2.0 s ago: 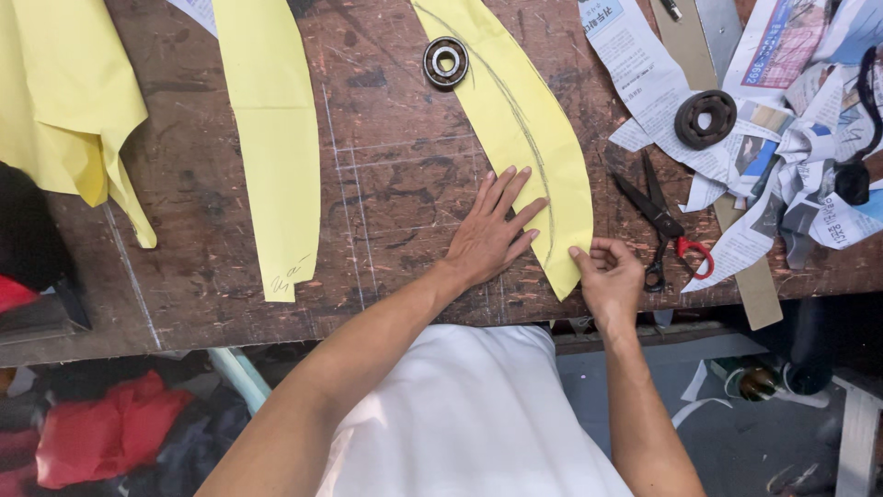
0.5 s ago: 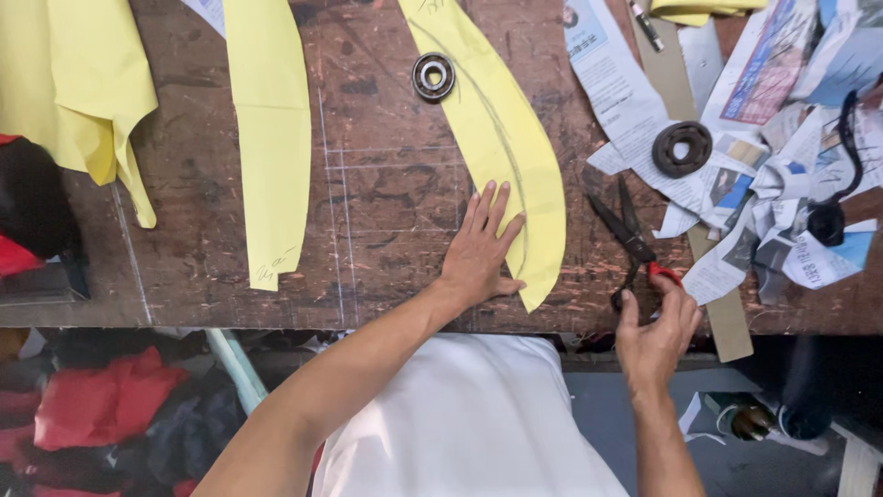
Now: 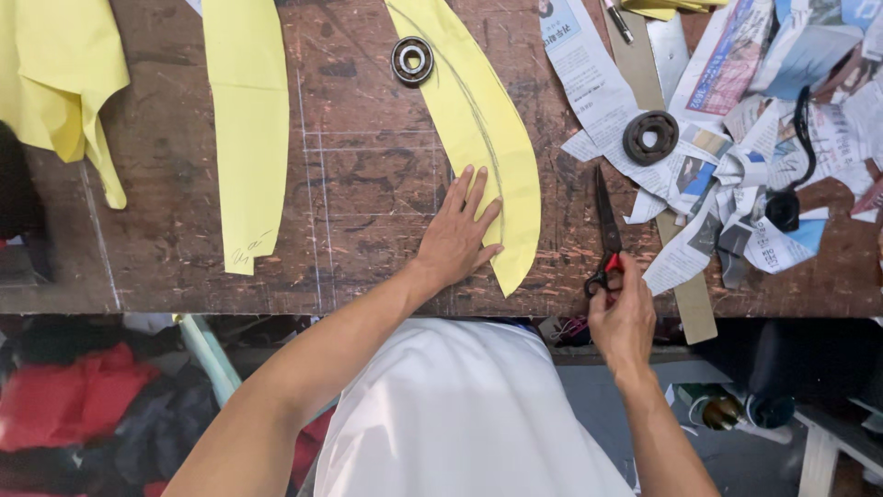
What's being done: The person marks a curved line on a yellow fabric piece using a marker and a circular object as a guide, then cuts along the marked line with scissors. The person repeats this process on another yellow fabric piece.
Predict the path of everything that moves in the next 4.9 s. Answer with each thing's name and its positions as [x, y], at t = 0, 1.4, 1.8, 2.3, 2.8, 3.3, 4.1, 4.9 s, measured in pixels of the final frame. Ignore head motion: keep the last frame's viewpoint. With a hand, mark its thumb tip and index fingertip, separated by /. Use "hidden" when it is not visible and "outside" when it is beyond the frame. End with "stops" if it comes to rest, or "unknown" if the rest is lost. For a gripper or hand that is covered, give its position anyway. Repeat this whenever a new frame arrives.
red and black scissors: [608, 248] [478, 334] [483, 345] [474, 328] [496, 327] [541, 242] [472, 354] [470, 318]
left hand: [503, 251]/[499, 198] [489, 255]/[485, 198] [489, 250]/[486, 197] [483, 236]/[485, 197] [487, 252]/[485, 198] [484, 255]/[483, 198] [489, 255]/[487, 198] [482, 246]/[483, 200]
right hand: [601, 292]/[627, 253] [445, 375]/[460, 342] [454, 381]/[462, 350] [448, 367]/[450, 333] [458, 357]/[474, 327] [505, 263]/[532, 245] [463, 402]/[454, 380] [431, 350]/[444, 335]

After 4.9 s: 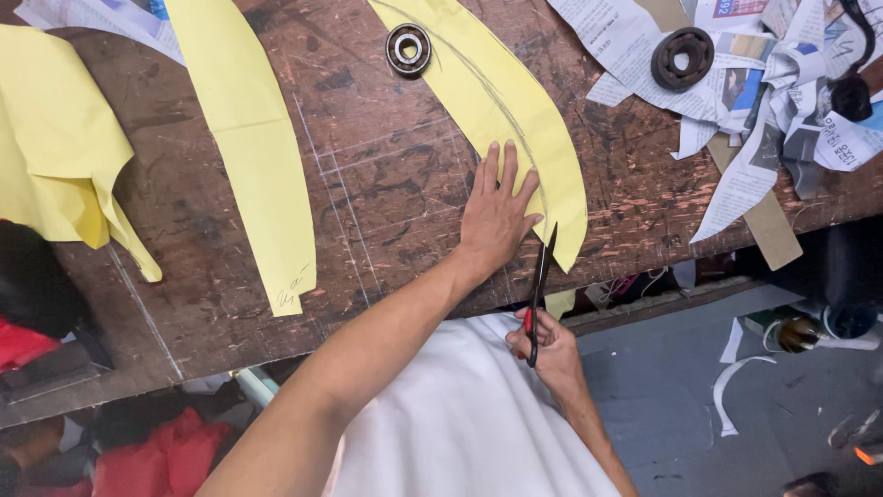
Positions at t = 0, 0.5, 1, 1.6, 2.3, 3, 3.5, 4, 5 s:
red and black scissors: [538, 297] [537, 294] [538, 295] [537, 297] [538, 300] [542, 292] [546, 284] [552, 269] [564, 255]
right hand: [507, 338]/[515, 320] [504, 340]/[516, 326] [505, 339]/[517, 325] [503, 338]/[517, 325] [505, 340]/[520, 329] [510, 335]/[525, 323] [518, 329]/[532, 315] [526, 317]/[539, 302] [545, 304]/[556, 289]

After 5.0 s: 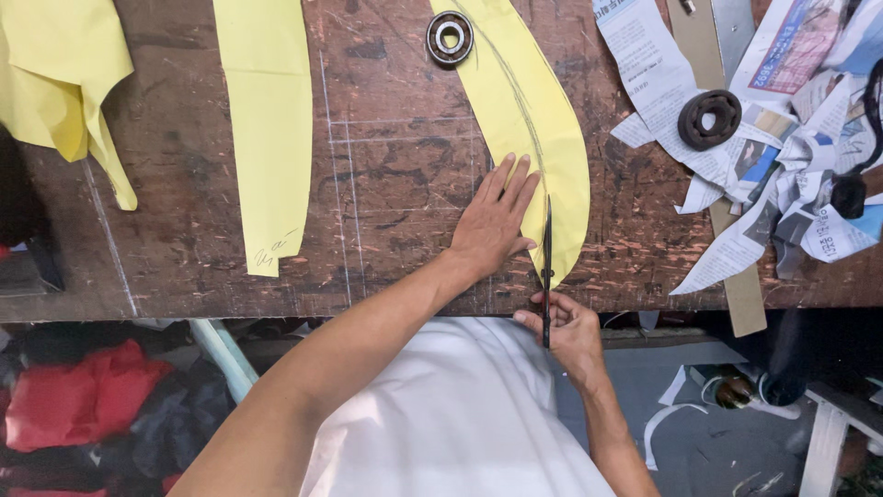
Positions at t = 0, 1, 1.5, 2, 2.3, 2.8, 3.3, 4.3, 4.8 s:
red and black scissors: [546, 272] [565, 247] [576, 234] [587, 216] [590, 210] [595, 191] [594, 170] [587, 136] [579, 125]
left hand: [534, 249]/[534, 172] [542, 252]/[536, 166] [548, 252]/[543, 166] [551, 210]/[552, 163] [549, 188]/[551, 144] [554, 184]/[543, 119] [556, 181]/[542, 115] [551, 161]/[539, 104] [528, 126]/[521, 73]
right hand: [518, 316]/[531, 302] [540, 296]/[551, 283] [553, 284]/[564, 270] [566, 267]/[576, 254] [572, 262]/[582, 250] [578, 245]/[588, 233] [579, 225]/[589, 213] [578, 191]/[588, 179] [572, 181]/[582, 170]

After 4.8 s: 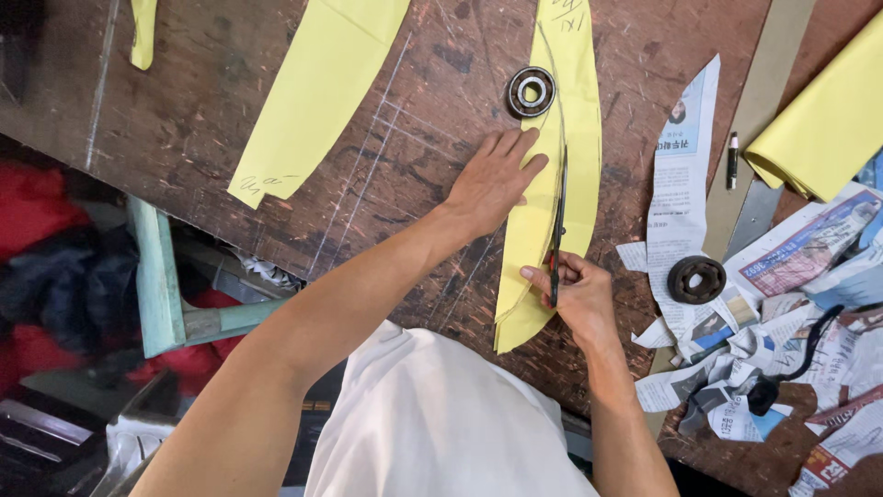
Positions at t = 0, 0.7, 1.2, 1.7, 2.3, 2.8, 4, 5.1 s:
red and black scissors: [559, 231] [564, 212] [566, 209] [569, 209] [578, 188] [578, 181] [587, 166] [589, 138]
left hand: [520, 202]/[542, 157] [519, 193]/[538, 144] [532, 157]/[555, 61] [532, 158]/[550, 67] [536, 158]/[552, 61] [560, 83]/[551, 61] [547, 77]/[576, 1] [543, 77]/outside
right hand: [525, 273]/[538, 267] [534, 257]/[547, 251] [535, 255]/[548, 250] [538, 255]/[551, 247] [549, 238]/[564, 227] [551, 232]/[564, 222] [561, 221]/[575, 210] [569, 197]/[583, 182]

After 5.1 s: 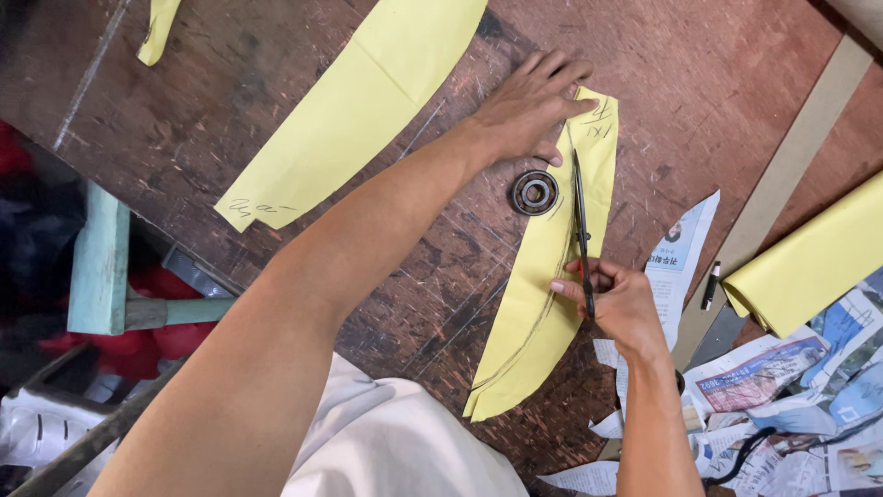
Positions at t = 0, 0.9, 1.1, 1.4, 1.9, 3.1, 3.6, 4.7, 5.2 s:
red and black scissors: [582, 236] [590, 221] [589, 219] [592, 210] [593, 205] [549, 418] [551, 426] [536, 416] [536, 416]
shiny metal ball bearing: [534, 193] [534, 193] [534, 193] [534, 193] [534, 193] [532, 169] [414, 174] [361, 173] [361, 173]
curved yellow fabric piece with marked line: [566, 262] [566, 262] [566, 262] [566, 262] [566, 262] [566, 262] [566, 262] [556, 288] [564, 278]
left hand: [550, 166]/[593, 105] [548, 167]/[593, 105] [547, 168]/[593, 107] [546, 167]/[593, 107] [544, 168]/[590, 108] [528, 216]/[569, 179] [409, 224]/[430, 202] [542, 311]/[585, 314] [548, 307]/[603, 319]
right hand: [555, 288]/[567, 273] [571, 275]/[581, 262] [573, 273]/[583, 259] [577, 269]/[584, 254] [580, 264]/[587, 248] [508, 443]/[542, 436] [504, 392]/[562, 398] [515, 370]/[535, 371] [518, 358]/[537, 361]

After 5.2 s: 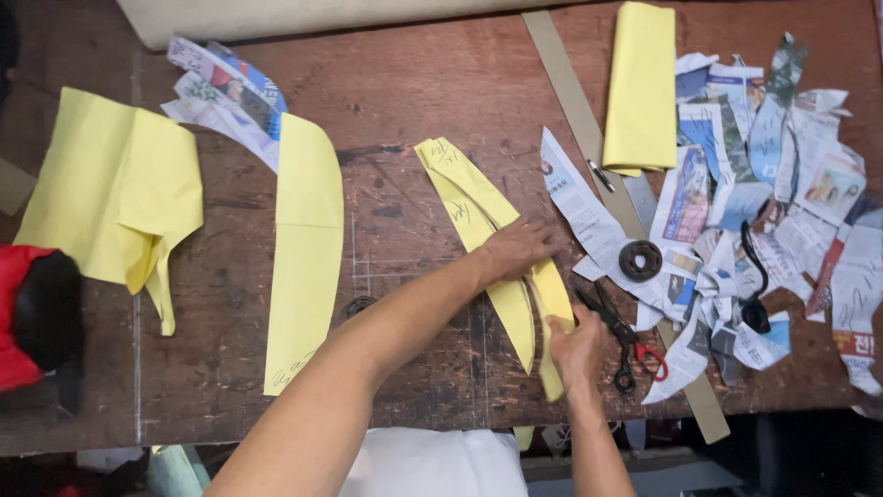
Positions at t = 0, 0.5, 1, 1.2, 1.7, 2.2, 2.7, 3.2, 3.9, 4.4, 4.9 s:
curved yellow fabric piece with marked line: [535, 262] [464, 107] [175, 270] [191, 286] [176, 250] [191, 258] [425, 246] [408, 277] [420, 241] [396, 209] [389, 216]
pointed yellow fabric offcut: [502, 290] [502, 290] [461, 283] [445, 292] [476, 351] [457, 407] [457, 407] [457, 407] [457, 407] [536, 389] hidden
left hand: [527, 272]/[560, 246] [446, 84]/[443, 53] [137, 267]/[148, 252] [160, 292]/[171, 279] [146, 255]/[129, 234] [158, 255]/[137, 230] [387, 309]/[404, 277] [375, 290]/[383, 263] [402, 161]/[382, 115] [392, 220]/[360, 180] [390, 260]/[361, 227]
right hand: [548, 320]/[562, 312] [598, 280]/[627, 261] [485, 295]/[515, 271] [494, 305]/[513, 288] [538, 375]/[544, 365] [562, 420]/[562, 401] [459, 366]/[440, 352] [375, 269]/[398, 198] [430, 311]/[431, 292] [485, 418]/[500, 383] [498, 433]/[513, 402]

